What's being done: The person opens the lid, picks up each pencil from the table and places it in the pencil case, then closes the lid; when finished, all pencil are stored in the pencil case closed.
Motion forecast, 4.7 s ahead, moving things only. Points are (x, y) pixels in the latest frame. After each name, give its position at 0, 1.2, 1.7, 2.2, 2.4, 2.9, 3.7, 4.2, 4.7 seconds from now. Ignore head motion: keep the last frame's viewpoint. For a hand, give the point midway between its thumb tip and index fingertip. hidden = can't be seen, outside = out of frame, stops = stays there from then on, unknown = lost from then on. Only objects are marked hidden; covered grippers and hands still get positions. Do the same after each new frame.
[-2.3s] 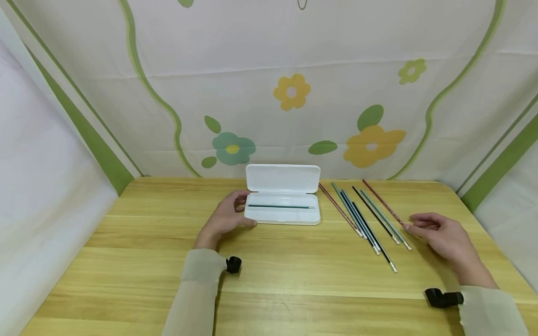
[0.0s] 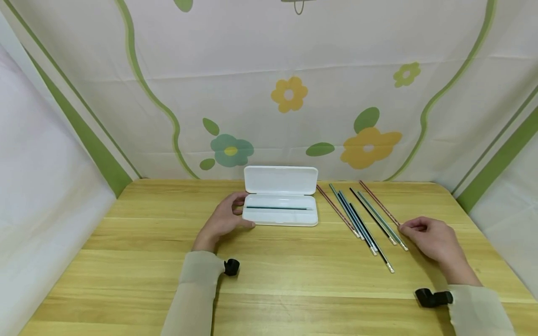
red striped pencil: (380, 203) (384, 196) (380, 191) (364, 189) (353, 192) (332, 208) (307, 197) (289, 202) (283, 202)
right hand: (407, 228) (412, 222) (410, 216) (396, 213) (386, 215) (367, 225) (342, 204) (322, 204) (314, 202)

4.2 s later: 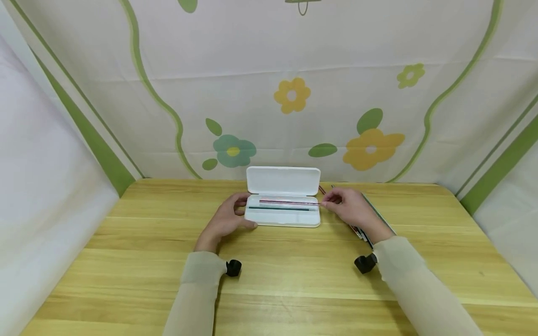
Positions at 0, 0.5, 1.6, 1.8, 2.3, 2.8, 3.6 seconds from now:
red striped pencil: (292, 203) (286, 203) (280, 205) stops
right hand: (324, 205) (316, 203) (309, 207) stops

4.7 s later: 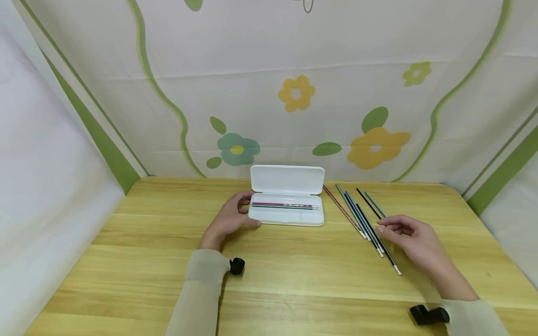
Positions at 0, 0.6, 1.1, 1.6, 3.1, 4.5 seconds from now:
green striped pencil: (377, 207) (377, 207) (377, 207) (385, 215) (374, 223) (388, 225)
right hand: (380, 227) (410, 234) (411, 240) (410, 243) (408, 246) (412, 242)

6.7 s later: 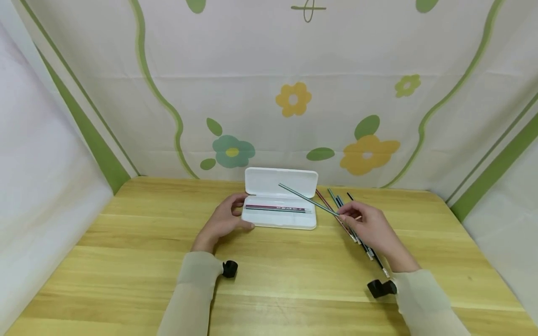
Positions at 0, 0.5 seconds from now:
green striped pencil: (309, 201) (290, 196)
right hand: (342, 217) (323, 207)

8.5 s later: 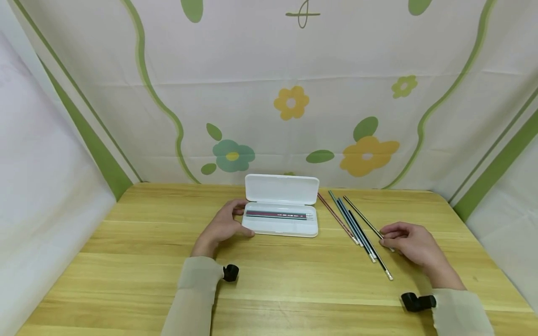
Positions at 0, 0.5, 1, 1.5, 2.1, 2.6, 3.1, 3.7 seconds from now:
black striped pencil: (368, 224) (368, 223) (370, 222) (371, 220) (370, 205) (358, 204) (335, 211) (320, 222)
right hand: (383, 239) (387, 242) (388, 242) (389, 239) (391, 230) (383, 227) (363, 231) (350, 237)

